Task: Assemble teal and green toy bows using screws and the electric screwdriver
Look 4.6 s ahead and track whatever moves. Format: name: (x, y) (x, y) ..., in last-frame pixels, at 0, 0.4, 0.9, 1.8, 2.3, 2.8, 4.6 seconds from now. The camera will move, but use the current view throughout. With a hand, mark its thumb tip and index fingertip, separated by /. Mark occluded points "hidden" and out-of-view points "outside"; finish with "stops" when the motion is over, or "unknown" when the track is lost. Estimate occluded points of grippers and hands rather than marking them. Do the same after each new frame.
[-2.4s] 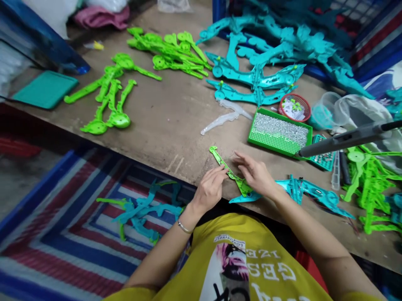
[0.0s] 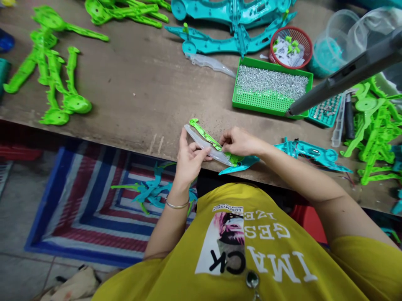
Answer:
left hand: (211, 148)/(185, 126) (214, 147)/(191, 125) (212, 148)/(198, 127) (202, 137)/(198, 126) (150, 28)/outside (143, 2)/(138, 7) (64, 126)/(108, 100)
right hand: (226, 149)/(219, 149) (226, 144)/(218, 149) (218, 157)/(213, 146) (220, 156)/(214, 147) (218, 156)/(214, 146) (243, 143)/(238, 144) (244, 153)/(235, 157)

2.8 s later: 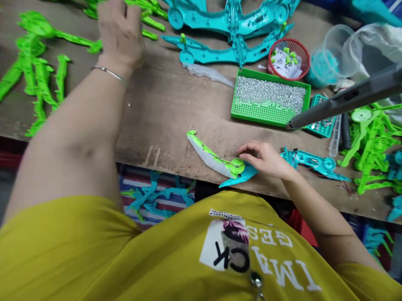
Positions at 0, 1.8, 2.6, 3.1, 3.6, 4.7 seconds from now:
smooth green bow limb cover with round end: hidden (109, 193) (191, 178) (208, 169) (215, 154) (208, 150)
left hand: (140, 12)/(135, 18) (53, 169)/(103, 126) (180, 154)/(176, 137) (199, 150)/(184, 131) (183, 130)/(181, 122) (195, 133)/(190, 126)
right hand: (243, 155)/(238, 155) (244, 164)/(235, 168) (240, 164)/(235, 166) (237, 169)/(231, 166) (225, 167)/(223, 157) (210, 156)/(207, 149)

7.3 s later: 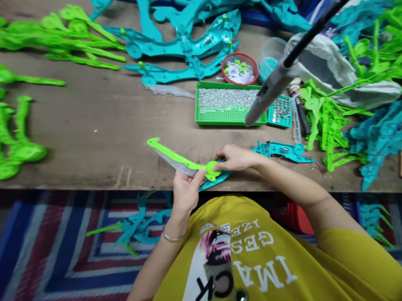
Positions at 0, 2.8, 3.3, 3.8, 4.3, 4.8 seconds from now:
thin metal pin tool: hidden hidden (218, 167) (217, 168) (215, 159) (212, 155)

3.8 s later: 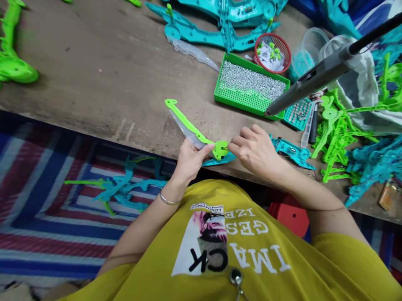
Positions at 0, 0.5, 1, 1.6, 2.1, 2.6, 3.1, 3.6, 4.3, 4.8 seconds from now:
translucent plastic blade insert: (188, 134) (188, 132) (189, 134) (191, 132) (190, 132) (189, 134) (191, 137) (182, 140) (187, 159) (183, 154)
smooth green bow limb cover with round end: (196, 132) (196, 131) (197, 131) (199, 131) (198, 132) (197, 133) (198, 133) (190, 136) (181, 148) (178, 153)
thin metal pin tool: (225, 148) (229, 138) (223, 135) (225, 135) (225, 137) (219, 134) (220, 134) hidden hidden hidden
left hand: (217, 144)/(206, 139) (218, 144)/(204, 140) (221, 146)/(208, 138) (221, 146)/(208, 139) (220, 146)/(208, 140) (223, 148)/(211, 140) (225, 157)/(209, 142) (226, 163)/(216, 151) (222, 163)/(213, 156) (220, 163)/(212, 156)
right hand: (232, 147)/(234, 152) (233, 135)/(237, 143) (221, 155)/(222, 148) (235, 152)/(220, 145) (235, 148)/(222, 143) (219, 156)/(219, 150) (221, 155)/(221, 151) (222, 160)/(220, 152) (222, 160)/(219, 152) (222, 159)/(222, 154)

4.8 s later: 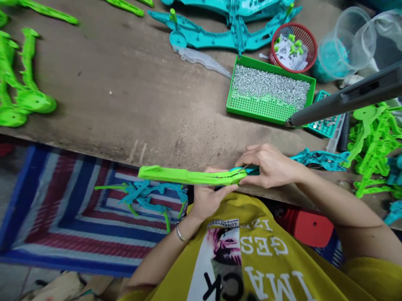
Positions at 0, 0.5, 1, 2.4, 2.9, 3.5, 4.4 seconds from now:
teal toy bow body: (301, 159) (298, 158) (297, 153) (291, 167) (304, 174) (299, 172) (284, 165)
green bow limb half with ribbed inside: (192, 181) (191, 181) hidden hidden (212, 146) (214, 148) hidden
translucent plastic blade insert: (197, 176) (193, 171) (188, 166) (202, 150) (210, 143) (211, 143) (198, 151)
smooth green bow limb cover with round end: (192, 176) (190, 175) (193, 159) (206, 144) (212, 140) (214, 139) (205, 147)
left hand: (237, 184)/(227, 176) (234, 184)/(229, 175) (227, 170)/(223, 165) (221, 171)/(222, 158) (230, 168)/(223, 145) (233, 173)/(227, 152) (224, 165)/(221, 150)
right hand: (239, 182)/(238, 173) (240, 181)/(238, 174) (236, 176)/(235, 167) (238, 167)/(231, 157) (250, 163)/(244, 151) (259, 165)/(253, 153) (241, 174)/(234, 166)

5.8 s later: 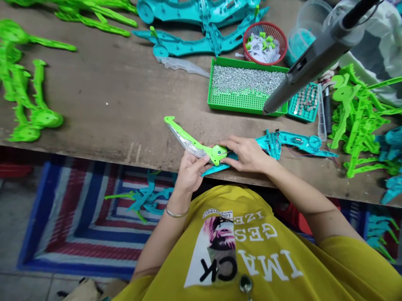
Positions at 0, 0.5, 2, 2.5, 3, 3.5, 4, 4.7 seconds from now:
teal toy bow body: (272, 145) (268, 145) (276, 146) (254, 144) (247, 146) (246, 146) (246, 148) (250, 148)
translucent plastic blade insert: (188, 145) (187, 144) (187, 143) (192, 143) (193, 136) (192, 136) (194, 135) (196, 138)
smooth green bow limb cover with round end: (195, 143) (194, 142) (194, 140) (194, 138) (194, 133) (194, 132) (194, 131) (197, 134)
thin metal pin tool: hidden hidden (229, 147) (230, 145) (231, 142) (233, 141) stops
left hand: (213, 156)/(202, 145) (214, 158)/(202, 145) (201, 150)/(206, 146) (219, 159)/(207, 145) (220, 152)/(204, 138) (222, 152)/(205, 137) (222, 150)/(205, 138) (221, 151)/(209, 139)
right hand: (221, 160)/(218, 146) (220, 160)/(215, 146) (239, 147)/(230, 148) (238, 144)/(230, 145) (236, 143)/(231, 144) (237, 143)/(237, 143) stops

